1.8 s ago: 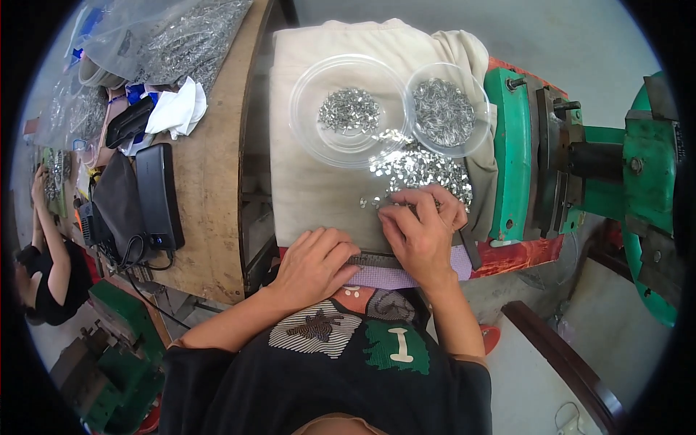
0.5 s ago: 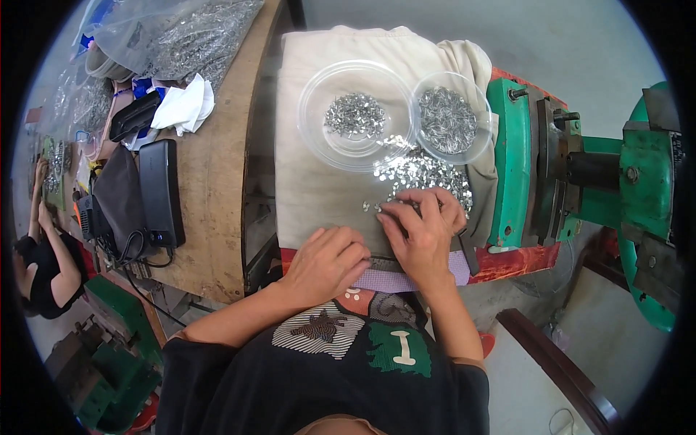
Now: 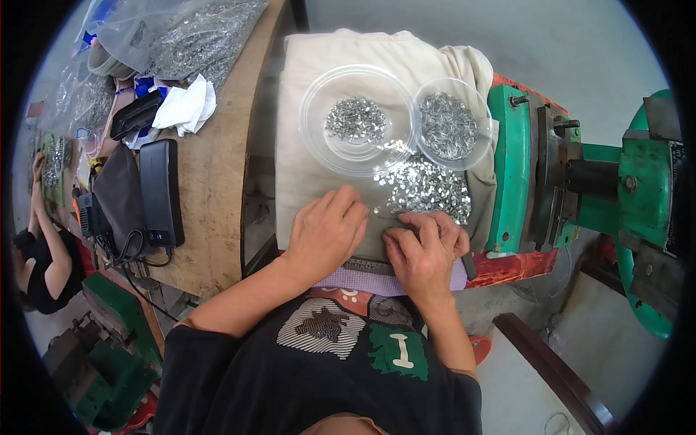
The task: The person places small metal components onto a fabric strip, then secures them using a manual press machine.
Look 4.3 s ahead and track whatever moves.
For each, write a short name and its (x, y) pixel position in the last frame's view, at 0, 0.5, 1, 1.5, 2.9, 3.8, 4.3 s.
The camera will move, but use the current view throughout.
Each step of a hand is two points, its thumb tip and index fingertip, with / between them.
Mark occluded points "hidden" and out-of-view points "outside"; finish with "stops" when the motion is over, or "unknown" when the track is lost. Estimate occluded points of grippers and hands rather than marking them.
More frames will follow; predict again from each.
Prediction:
left hand: (361, 222)/(358, 214) (348, 237)/(353, 229) (354, 255)/(352, 247) (379, 278)/(378, 268) (371, 277)/(372, 267) (358, 255)/(359, 245) (359, 213)/(359, 203)
right hand: (391, 242)/(394, 237) (386, 274)/(389, 266) (371, 211)/(375, 206) (395, 278)/(399, 274) (396, 280)/(398, 272) (378, 214)/(379, 207) (398, 269)/(402, 268)

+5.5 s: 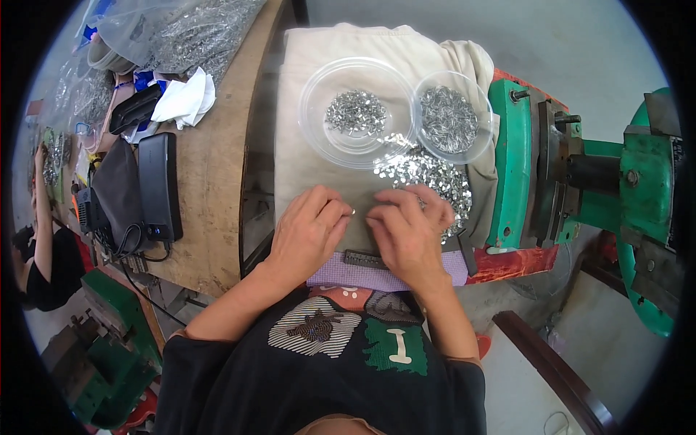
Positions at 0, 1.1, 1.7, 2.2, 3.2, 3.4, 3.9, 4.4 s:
left hand: (344, 222)/(344, 213) (340, 220)/(342, 211) (353, 246)/(352, 240) (354, 250)/(354, 241) (357, 250)/(357, 242) (364, 260)/(363, 252) (382, 272)/(383, 263) (380, 277)/(383, 264)
right hand: (373, 225)/(376, 219) (394, 272)/(397, 266) (412, 273)/(416, 269) (402, 277)/(406, 269) (393, 274)/(396, 269) (395, 274)/(396, 270) (416, 276)/(421, 268) (401, 277)/(401, 270)

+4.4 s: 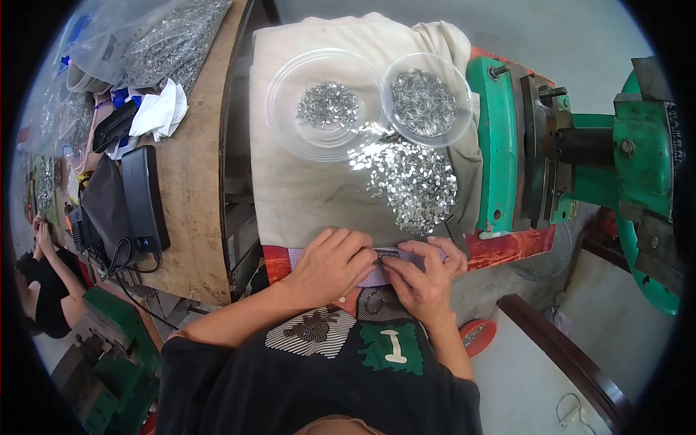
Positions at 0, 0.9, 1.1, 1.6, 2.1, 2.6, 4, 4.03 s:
dark slotted metal strip: (381, 256) (377, 257) (370, 256) (361, 255) (363, 249) (355, 240) (364, 245) (364, 245)
left hand: (369, 271)/(370, 257) (365, 271)/(367, 251) (350, 271)/(348, 250) (333, 267)/(332, 247) (329, 258)/(332, 241) (327, 250)/(332, 235) (312, 221)/(323, 208) (313, 219)/(325, 206)
right hand: (391, 269)/(390, 262) (397, 270)/(397, 264) (394, 271)/(393, 263) (385, 267)/(384, 261) (391, 262)/(396, 249) (381, 258)/(379, 246) (418, 120)/(419, 118) (418, 119)/(417, 115)

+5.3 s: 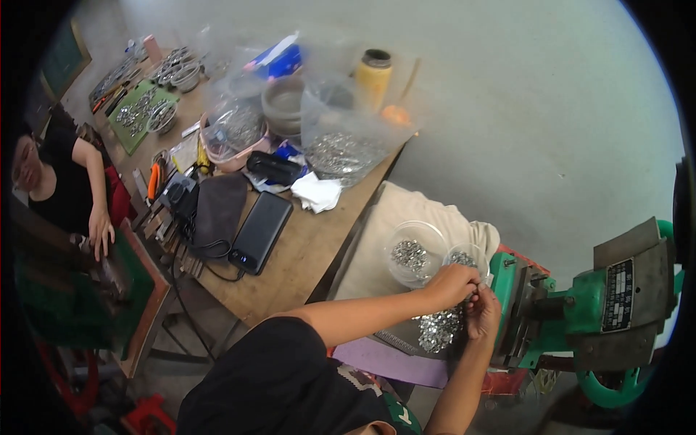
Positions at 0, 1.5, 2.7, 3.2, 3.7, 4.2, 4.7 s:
dark slotted metal strip: (399, 344) (399, 344) (386, 339) (383, 341) (373, 335) stops
left hand: (474, 289)/(475, 285) (483, 284)/(479, 284) (367, 335)/(375, 325) (361, 342)/(367, 328) (362, 340)/(360, 329) stops
right hand: (481, 284)/(477, 283) (489, 283)/(482, 282) (400, 331)/(405, 327) (396, 337)/(401, 331) (382, 331)/(385, 329) (374, 335)/(377, 331) (375, 336)/(379, 331)

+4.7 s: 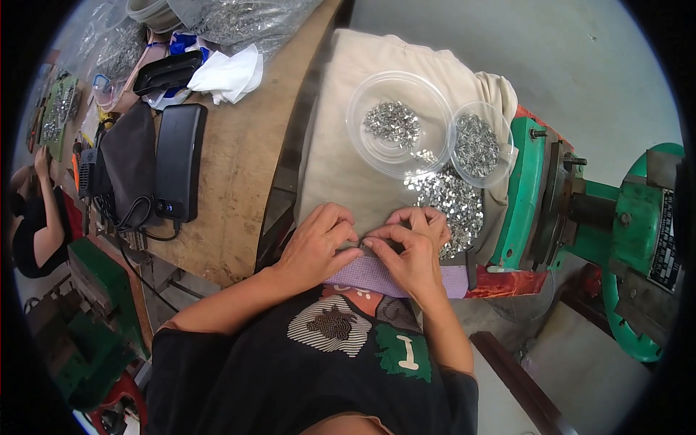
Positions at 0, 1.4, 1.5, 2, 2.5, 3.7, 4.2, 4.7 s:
right hand: (369, 247)/(373, 238) (384, 251)/(393, 242) (382, 249)/(392, 241) (384, 250)/(390, 243) (384, 250)/(392, 243) (394, 255)/(400, 246) stops

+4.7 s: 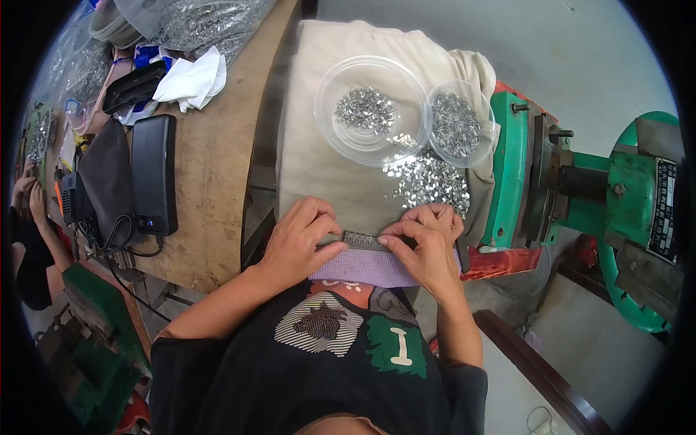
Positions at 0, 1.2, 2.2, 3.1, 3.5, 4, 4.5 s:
right hand: (384, 245)/(390, 236) (398, 247)/(403, 238) (405, 248)/(408, 240) (376, 244)/(380, 232) (374, 243)/(376, 235) (365, 241)/(369, 232) (376, 237)/(379, 231)

